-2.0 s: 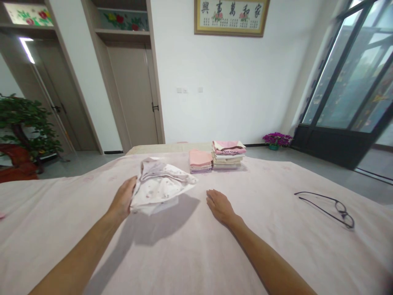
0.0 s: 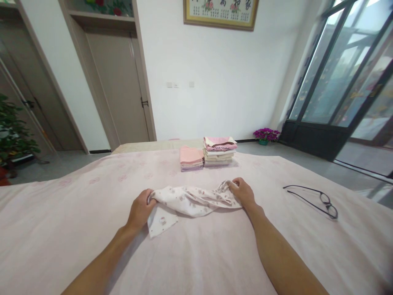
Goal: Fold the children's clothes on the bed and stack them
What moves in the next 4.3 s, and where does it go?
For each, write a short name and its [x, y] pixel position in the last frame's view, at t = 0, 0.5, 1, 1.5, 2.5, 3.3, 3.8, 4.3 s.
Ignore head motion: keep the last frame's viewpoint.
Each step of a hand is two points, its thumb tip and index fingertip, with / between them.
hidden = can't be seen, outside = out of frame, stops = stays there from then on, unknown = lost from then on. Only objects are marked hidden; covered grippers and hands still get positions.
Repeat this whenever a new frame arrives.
white patterned children's pants: [192, 202] [178, 212] [178, 213] [180, 212] [189, 205] [198, 220] [200, 214] [197, 210]
left hand: [152, 198]/[155, 196] [118, 226]/[124, 220] [121, 209]/[123, 211] [127, 207]/[129, 206] [112, 216]/[107, 217] [124, 209]/[124, 207] [148, 180]/[147, 181] [139, 172]/[136, 173]
right hand: [231, 183]/[234, 183] [231, 190]/[228, 183] [224, 194]/[226, 195] [228, 189]/[222, 190] [234, 184]/[233, 189] [243, 190]/[241, 186] [239, 184]/[240, 179] [228, 176]/[231, 171]

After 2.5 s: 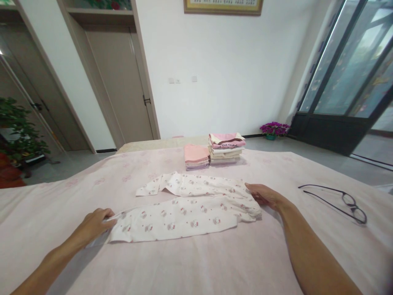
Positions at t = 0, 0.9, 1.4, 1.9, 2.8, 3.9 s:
white patterned children's pants: [195, 208] [205, 223] [207, 217] [203, 213] [203, 214] [194, 217]
left hand: [116, 220]/[112, 221] [128, 212]/[128, 211] [152, 181]/[151, 183] [142, 173]/[139, 173] [159, 224]/[161, 218] [116, 257]/[109, 266]
right hand: [244, 186]/[242, 191] [254, 191]/[251, 187] [249, 184]/[249, 179] [236, 176]/[239, 170] [255, 195]/[257, 186] [233, 243]/[229, 248]

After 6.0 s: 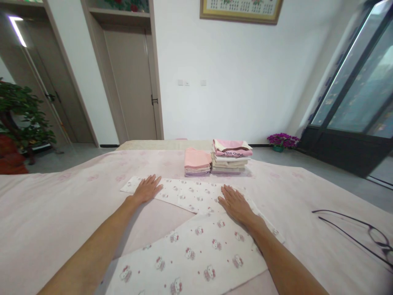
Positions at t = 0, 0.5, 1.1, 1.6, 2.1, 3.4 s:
left hand: [162, 186]/[160, 178] [141, 183]/[138, 177] [170, 188]/[170, 179] [145, 184]/[143, 176] [130, 184]/[126, 178] [166, 282]/[177, 246]
right hand: [220, 200]/[222, 190] [229, 197]/[230, 187] [230, 197]/[231, 187] [230, 197]/[230, 187] [243, 186]/[242, 183] [232, 198]/[231, 188]

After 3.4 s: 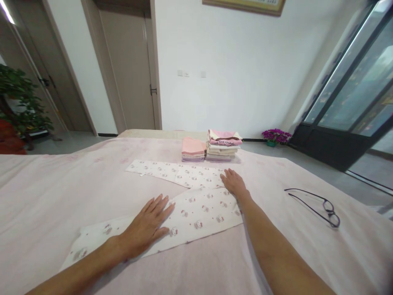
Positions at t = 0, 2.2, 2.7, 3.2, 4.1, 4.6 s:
white patterned children's pants: [184, 201] [186, 201] [179, 201] [177, 204] [173, 224] [172, 223]
right hand: [222, 178]/[221, 171] [232, 178]/[235, 175] unknown

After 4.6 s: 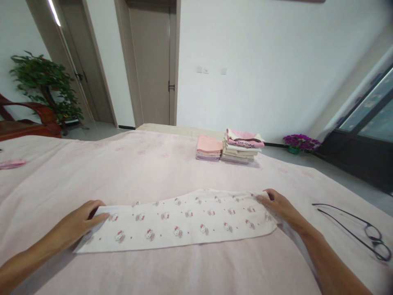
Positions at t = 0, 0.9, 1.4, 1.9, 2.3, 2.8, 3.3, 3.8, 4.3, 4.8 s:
white patterned children's pants: [184, 220] [186, 186] [188, 187] [188, 187] [189, 188] [186, 187] [185, 187] [182, 184] stops
left hand: [110, 213]/[107, 212] [133, 170]/[132, 166] [195, 168]/[194, 168] [201, 178]/[199, 178] [207, 171]/[202, 177] [204, 167]/[203, 168] [201, 167]/[201, 163] [204, 188]/[203, 191] [205, 198]/[202, 198] [202, 193]/[199, 197]
right hand: [258, 196]/[262, 196] [243, 177]/[247, 174] [241, 179]/[239, 178] [241, 180]/[239, 178] [241, 179]/[239, 178] [245, 178]/[249, 182] [245, 179]/[249, 179] [246, 176]/[247, 174] [234, 198]/[231, 197] [237, 197]/[232, 198]

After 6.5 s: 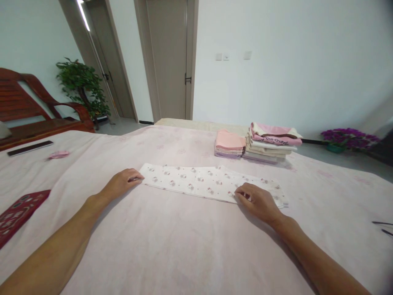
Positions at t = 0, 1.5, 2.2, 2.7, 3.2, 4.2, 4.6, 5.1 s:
left hand: [142, 181]/[143, 181] [137, 177]/[138, 179] [138, 177]/[138, 179] [137, 177]/[138, 179] [139, 178]/[139, 180] [180, 183]/[179, 170] [168, 178]/[166, 167] [144, 168]/[140, 165]
right hand: [239, 194]/[237, 197] [197, 190]/[197, 194] [197, 190]/[197, 195] [200, 192]/[198, 194] [198, 194]/[195, 195] [209, 184]/[211, 172] [243, 184]/[249, 175] [257, 187]/[261, 179]

